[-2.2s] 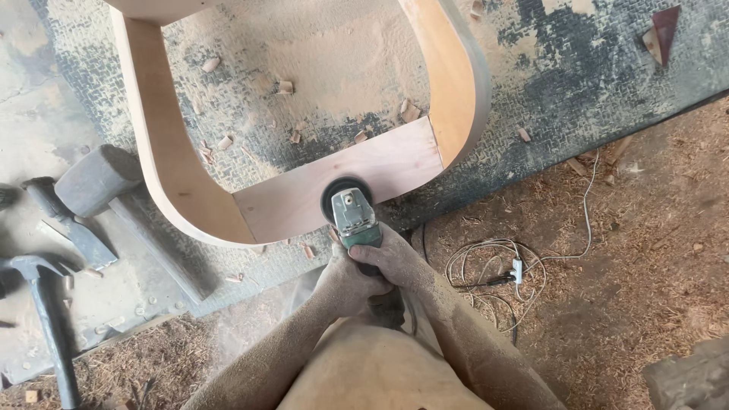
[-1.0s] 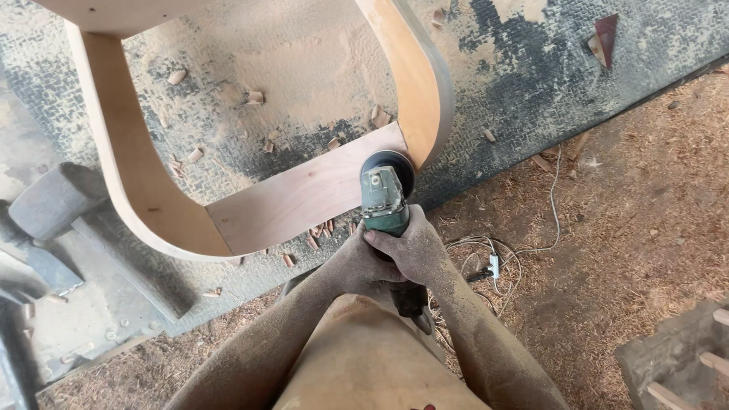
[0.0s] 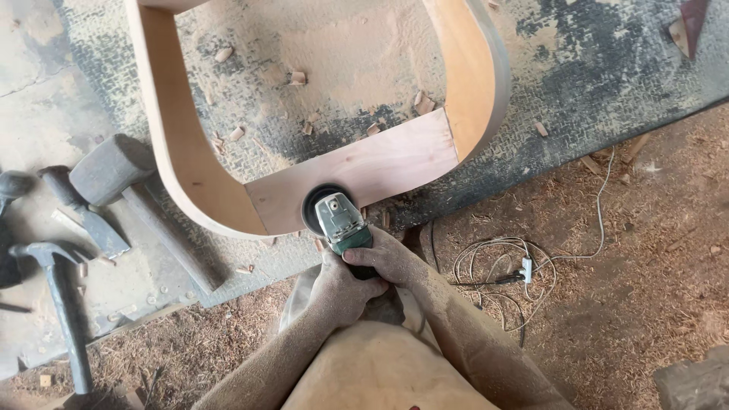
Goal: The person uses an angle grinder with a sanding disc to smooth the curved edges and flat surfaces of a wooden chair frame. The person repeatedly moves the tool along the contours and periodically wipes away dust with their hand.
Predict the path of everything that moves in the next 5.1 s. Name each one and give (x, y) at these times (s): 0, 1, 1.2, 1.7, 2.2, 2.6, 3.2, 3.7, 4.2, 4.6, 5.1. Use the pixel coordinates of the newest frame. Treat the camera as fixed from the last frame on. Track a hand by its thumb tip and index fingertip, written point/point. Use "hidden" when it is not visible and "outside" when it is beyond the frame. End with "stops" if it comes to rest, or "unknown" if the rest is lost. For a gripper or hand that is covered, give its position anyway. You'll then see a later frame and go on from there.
green angle grinder with sanding disc: (352, 241) (426, 226) (444, 225) (508, 233) (547, 256) (519, 245) (545, 265) (551, 272) (502, 259) (386, 243) (420, 219)
left hand: (389, 284)/(352, 253) (449, 273)/(443, 232) (460, 276)/(457, 234) (450, 246)/(437, 186) (447, 212)/(418, 145) (324, 265)/(307, 190) (408, 209)/(371, 144) (443, 198)/(412, 136) (410, 263)/(407, 213) (411, 304)/(381, 245) (435, 286)/(424, 211)
right hand: (346, 256)/(337, 238) (412, 242)/(439, 220) (423, 238)/(454, 222) (479, 238)/(513, 223) (535, 257)/(540, 242) (506, 244)/(515, 228) (534, 262)/(537, 249) (540, 268)/(539, 257) (490, 263)/(496, 246) (372, 257)/(376, 231) (399, 229)/(427, 212)

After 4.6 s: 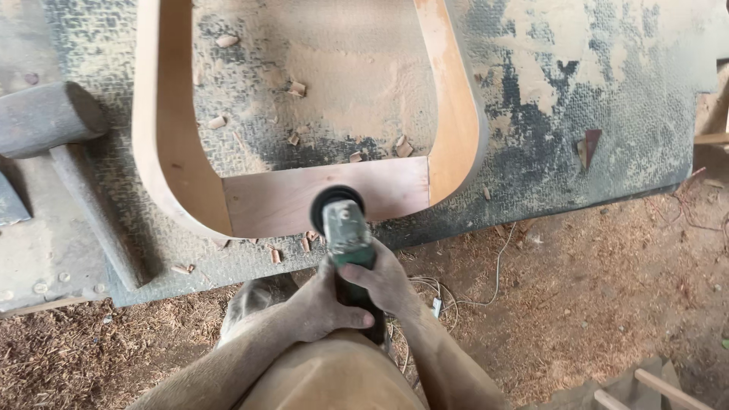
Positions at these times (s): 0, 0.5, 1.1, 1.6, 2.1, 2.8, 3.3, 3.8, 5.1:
green angle grinder with sanding disc: (353, 259) (388, 243) (375, 238) (348, 243) (384, 239) (356, 239) (354, 237) (385, 226) (482, 273)
left hand: (371, 321)/(343, 260) (393, 307)/(390, 236) (386, 293)/(364, 238) (372, 295)/(335, 240) (394, 303)/(397, 250) (379, 288)/(341, 243) (376, 292)/(341, 240) (398, 281)/(394, 236) (368, 225)/(399, 190)
right hand: (342, 270)/(342, 246) (369, 248)/(393, 237) (361, 244)/(372, 230) (340, 250)/(328, 238) (367, 244)/(388, 234) (343, 246)/(344, 230) (341, 246)/(344, 231) (369, 232)/(386, 222) (471, 272)/(467, 252)

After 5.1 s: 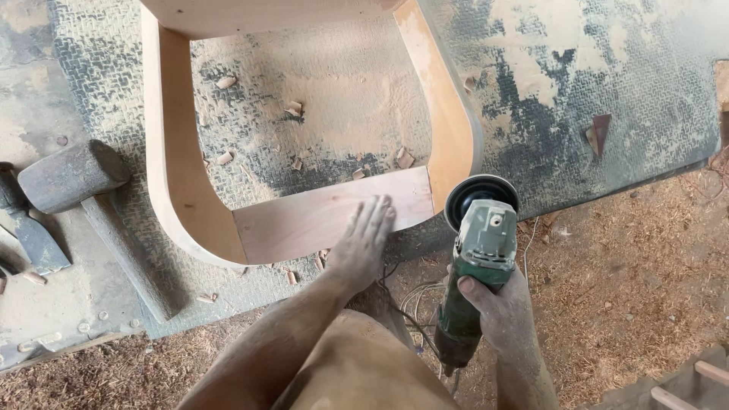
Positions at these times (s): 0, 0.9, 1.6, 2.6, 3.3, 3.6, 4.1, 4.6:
green angle grinder with sanding disc: (477, 277) (384, 253) (345, 263) (466, 311) (358, 270) (376, 245) (363, 244) (341, 245)
left hand: (367, 242)/(392, 203) (401, 313)/(376, 251) (369, 318)/(338, 271) (394, 251)/(379, 190) (370, 341)/(347, 274) (390, 310)/(381, 246) (383, 298)/(357, 248) (370, 298)/(331, 249)
right hand: (464, 278)/(462, 257) (368, 258)/(389, 245) (335, 274)/(335, 257) (459, 313)/(452, 288) (342, 278)/(353, 260) (359, 249)/(380, 238) (349, 251)/(359, 238) (331, 252)/(330, 239)

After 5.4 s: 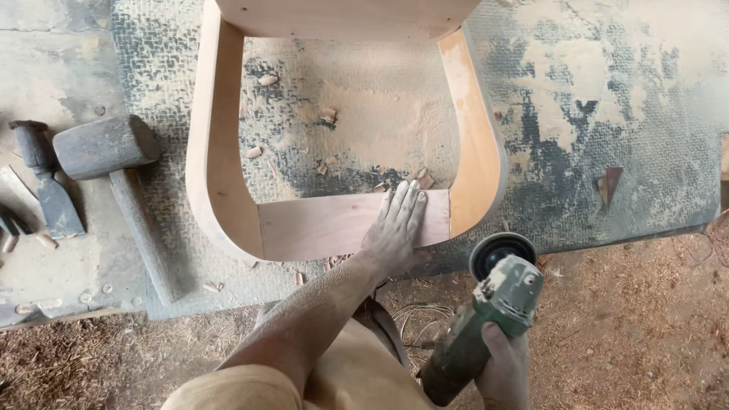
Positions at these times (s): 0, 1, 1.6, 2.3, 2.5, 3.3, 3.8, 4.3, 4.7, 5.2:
green angle grinder with sanding disc: (490, 321) (479, 320) (503, 343) (501, 317) (495, 315) (477, 307) (434, 315) (391, 311) (310, 287) (279, 270)
left hand: (433, 258)/(419, 193) (263, 260)/(290, 210) (285, 268)/(304, 215) (230, 291)/(268, 224) (185, 232)/(237, 171) (275, 359)/(268, 317) (298, 406)/(286, 364) (261, 391)/(263, 343) (311, 363)/(291, 297) (303, 334)/(259, 266)
right hand: (486, 320)/(481, 294) (487, 321)/(480, 293) (513, 341)/(503, 317) (514, 315)/(498, 290) (508, 316)/(496, 289) (495, 309)/(474, 283) (453, 312)/(424, 293) (411, 300)/(384, 288) (327, 272)/(306, 267) (297, 246)/(271, 249)

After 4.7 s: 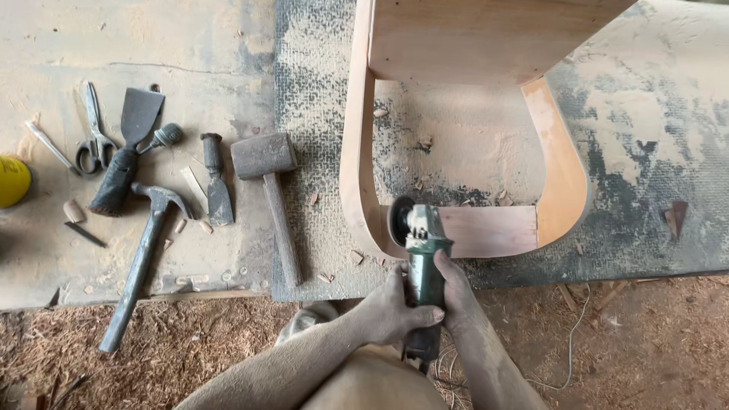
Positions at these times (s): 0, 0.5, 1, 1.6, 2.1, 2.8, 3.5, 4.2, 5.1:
green angle grinder with sanding disc: (426, 264) (404, 247) (417, 263) (445, 270) (465, 289) (477, 303) (482, 309) (405, 228) (420, 283)
left hand: (437, 317)/(406, 275) (433, 291)/(387, 244) (437, 303)/(402, 257) (453, 315)/(429, 266) (359, 238)/(384, 199) (360, 235)/(384, 198) (383, 272)/(398, 237) (438, 271)/(389, 224) (449, 330)/(399, 276)
right hand: (442, 252)/(416, 253) (418, 230)/(389, 236) (425, 248)/(406, 252) (448, 256)/(434, 260) (474, 277)/(456, 273) (489, 293)/(470, 285) (497, 299)/(477, 292) (424, 205)/(388, 213) (434, 260)/(407, 268)

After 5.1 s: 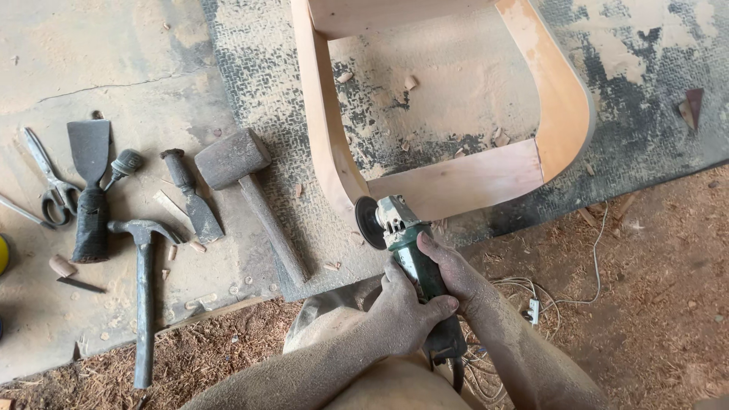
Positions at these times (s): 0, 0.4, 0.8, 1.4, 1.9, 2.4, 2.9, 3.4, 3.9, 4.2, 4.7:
green angle grinder with sanding disc: (415, 259) (428, 267) (401, 204) (423, 256) (438, 276) (404, 200) (421, 255) (417, 225) (398, 206) (419, 243) (439, 274)
left hand: (453, 302)/(392, 255) (462, 312)/(404, 259) (440, 239)/(386, 209) (461, 295)/(406, 255) (470, 315)/(417, 275) (442, 237)/(384, 205) (456, 296)/(403, 260) (450, 270)/(395, 235) (430, 242)/(373, 211) (454, 285)/(396, 251) (468, 313)/(416, 278)
right hand: (423, 232)/(398, 244) (434, 235)/(403, 252) (411, 169)/(383, 190) (429, 228)/(405, 245) (443, 246)/(419, 261) (414, 166)/(386, 187) (431, 228)/(404, 245) (430, 194)/(399, 210) (409, 173)/(381, 192) (427, 213)/(397, 230) (443, 242)/(422, 255)

